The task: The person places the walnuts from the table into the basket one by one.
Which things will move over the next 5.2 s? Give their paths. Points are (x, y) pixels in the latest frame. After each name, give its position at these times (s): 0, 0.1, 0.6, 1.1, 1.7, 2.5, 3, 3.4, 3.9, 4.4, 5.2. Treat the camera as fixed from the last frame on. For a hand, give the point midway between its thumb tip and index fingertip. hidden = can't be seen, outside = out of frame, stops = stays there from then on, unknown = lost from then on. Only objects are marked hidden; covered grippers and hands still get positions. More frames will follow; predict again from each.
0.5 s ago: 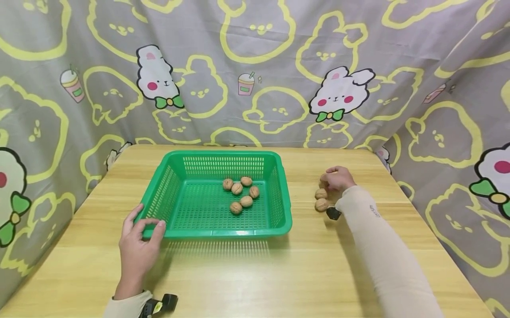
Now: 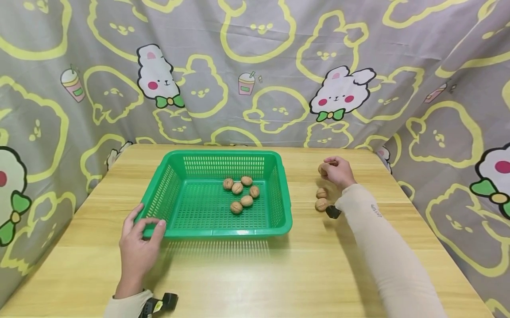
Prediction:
walnut: (323, 170) (321, 168) (314, 160) (304, 150) (283, 145) (252, 154) (233, 172) (227, 191) (227, 199) (205, 227) (205, 227)
right hand: (324, 163) (324, 161) (314, 153) (303, 144) (282, 138) (248, 144) (226, 162) (221, 187) (221, 197) (220, 196) (237, 162)

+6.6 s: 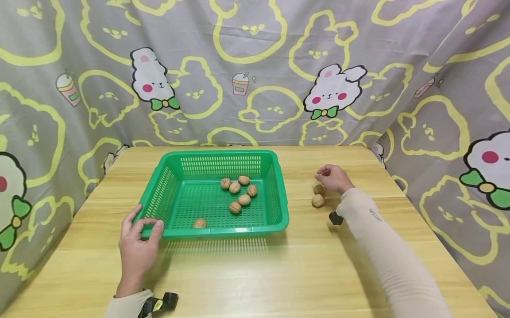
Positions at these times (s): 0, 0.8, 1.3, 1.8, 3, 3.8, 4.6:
walnut: (320, 190) (323, 187) (316, 174) (301, 160) (261, 149) (233, 187) (197, 214)
right hand: (318, 176) (322, 182) (312, 172) (298, 158) (257, 144) (229, 185) (225, 183)

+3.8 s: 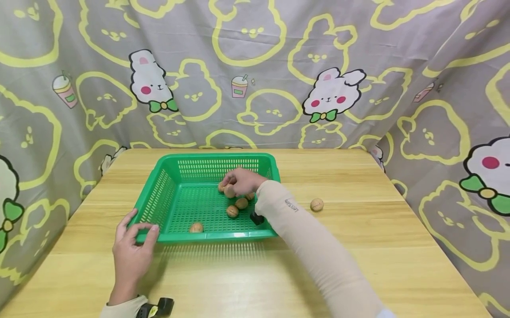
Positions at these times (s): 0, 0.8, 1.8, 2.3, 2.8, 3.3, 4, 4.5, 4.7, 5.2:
walnut: (229, 191) (192, 218) stops
walnut: (316, 205) (316, 205) (316, 205) (316, 205) (316, 202) (312, 183) (288, 160) (258, 160) (244, 165) (225, 185)
right hand: (226, 188) (222, 186) (296, 166) (314, 194) (313, 201) (309, 183) (284, 153) (255, 155) (241, 160) (222, 182)

